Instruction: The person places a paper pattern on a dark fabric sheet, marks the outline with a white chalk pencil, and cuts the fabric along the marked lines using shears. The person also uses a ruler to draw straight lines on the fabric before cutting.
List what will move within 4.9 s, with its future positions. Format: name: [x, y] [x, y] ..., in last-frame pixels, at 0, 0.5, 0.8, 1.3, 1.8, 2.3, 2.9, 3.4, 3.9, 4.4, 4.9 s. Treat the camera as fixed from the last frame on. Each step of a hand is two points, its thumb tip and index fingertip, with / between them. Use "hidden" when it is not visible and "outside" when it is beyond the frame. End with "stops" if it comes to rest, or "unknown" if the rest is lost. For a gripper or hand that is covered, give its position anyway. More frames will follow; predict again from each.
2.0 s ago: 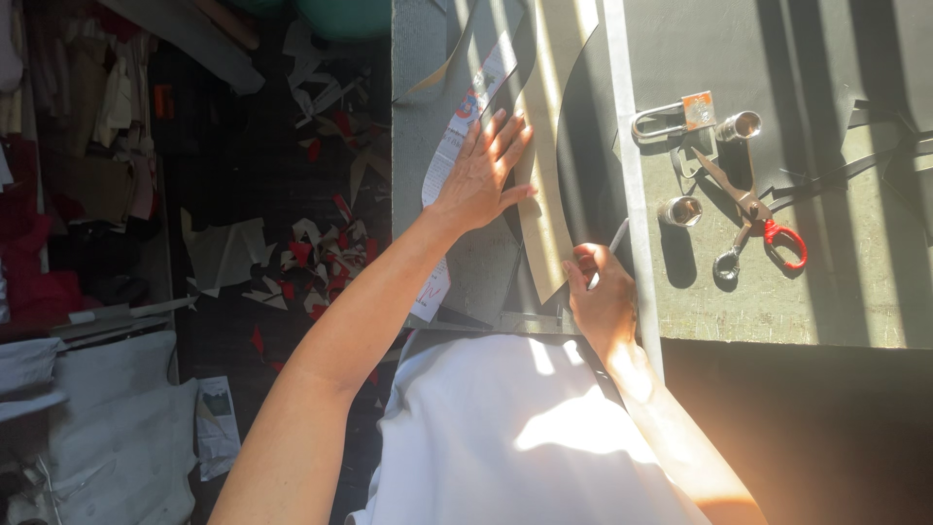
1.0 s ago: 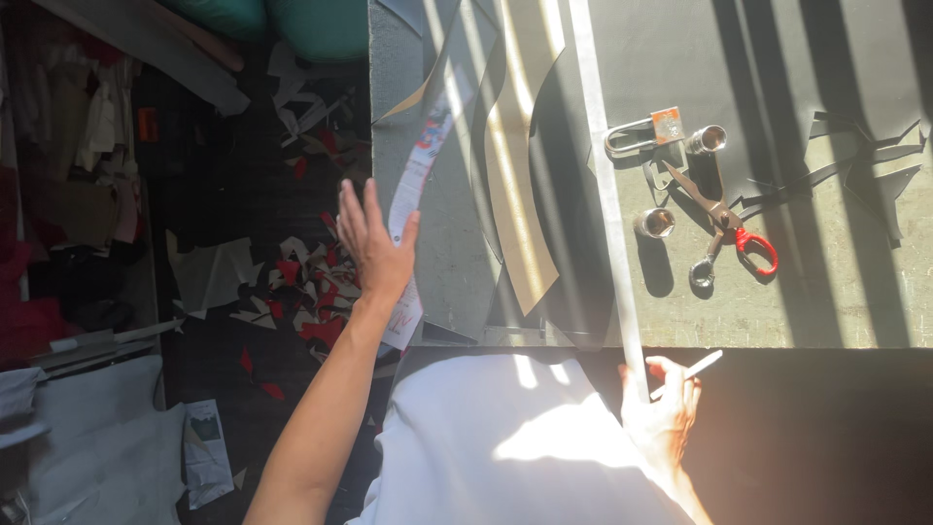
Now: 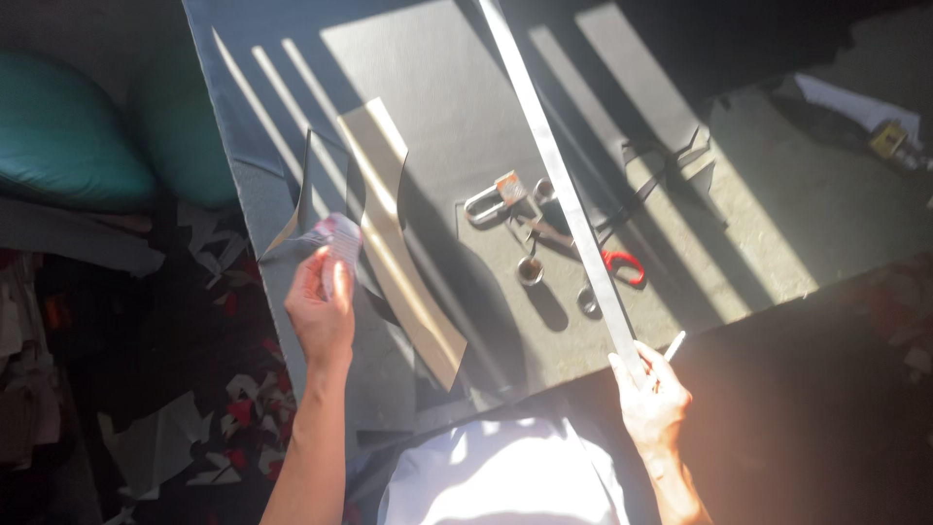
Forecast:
printed paper pattern strip: [335, 245] [562, 141] [698, 111] outside outside outside outside outside hidden hidden hidden
long metal ruler: [561, 190] [700, 105] [663, 4] [856, 52] stops
white chalk pencil: [671, 351] [863, 263] [834, 148] outside outside outside outside outside outside outside [691, 163]
left hand: [341, 264]/[335, 247] [564, 175]/[550, 147] [672, 197]/[655, 176] outside outside outside outside outside outside outside [772, 420]/[746, 410]
right hand: [613, 356]/[636, 340] [782, 270]/[802, 250] [778, 174]/[791, 142] outside outside outside outside outside outside outside [692, 171]/[669, 148]

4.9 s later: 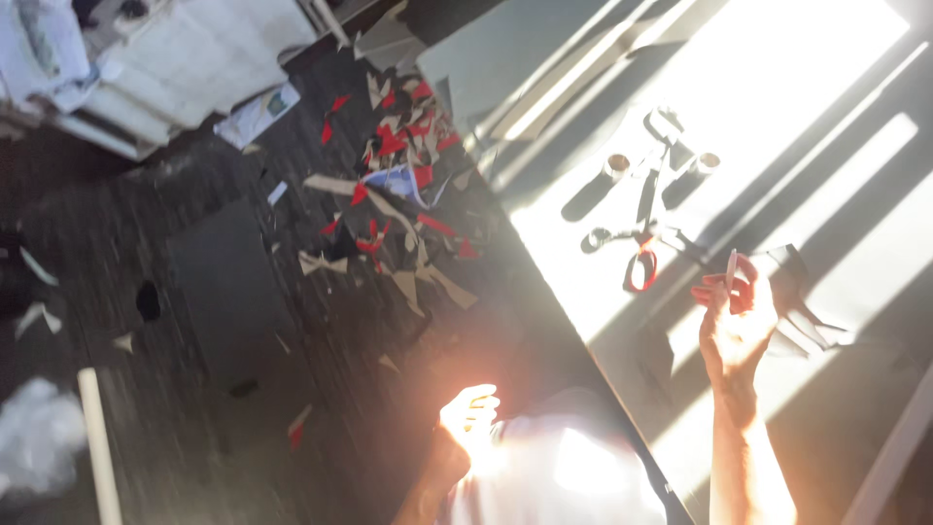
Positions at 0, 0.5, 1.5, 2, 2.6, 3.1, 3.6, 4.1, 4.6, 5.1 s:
white chalk pencil: [730, 274] [557, 187] [549, 189] [551, 196] [547, 193] [574, 262] [602, 248] stops
curved beige pattern piece: hidden [592, 37] [593, 70] [597, 77] [588, 77] [590, 90] [623, 44] stops
padlock with orange label: [665, 131] [665, 131] [665, 131] [665, 131] [665, 131] [665, 131] [665, 131] [665, 131] [698, 127] [721, 60]
left hand: [486, 410]/[491, 390] [517, 116]/[528, 115] [621, 60]/[654, 37] [619, 64]/[656, 38] [622, 61]/[655, 35] [625, 56]/[652, 39] [628, 62]/[652, 42] [628, 54]/[650, 35] [628, 35]/[639, 17] [629, 26]/outside
right hand: [722, 275]/[742, 253] [553, 178]/[554, 177] [532, 149]/[540, 169] [531, 154]/[540, 175] [528, 150]/[539, 172] [567, 238]/[579, 244] [562, 185]/[569, 198] [598, 179]/[631, 187] [710, 150]/[722, 148] [722, 76]/[757, 43]

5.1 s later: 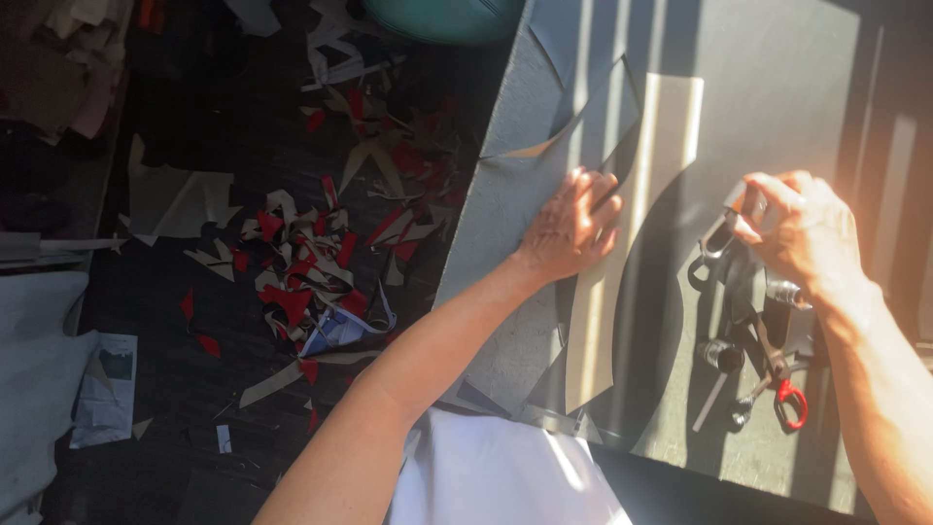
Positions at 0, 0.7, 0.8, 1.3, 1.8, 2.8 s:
padlock with orange label: [732, 219] [673, 134] [673, 134] [673, 134] [673, 134] hidden
steel socket weight: [787, 293] [777, 287] [775, 286] [641, 244] [642, 257] [642, 257]
steel socket weight: [716, 354] [716, 354] [716, 354] [723, 364] [730, 374] [542, 346]
red-handled shears: [773, 365] [773, 365] [773, 365] [773, 365] [773, 365] [734, 396]
left hand: [610, 230]/[614, 200] [614, 233]/[617, 200] [612, 240]/[616, 205] [584, 371]/[597, 348] [583, 396]/[600, 355] [567, 390]/[609, 374]
right hand: [732, 223]/[746, 179] [753, 263]/[789, 228] [758, 281]/[785, 250] [631, 244]/[640, 230] [726, 384]/[738, 359] [731, 457]/[758, 437]

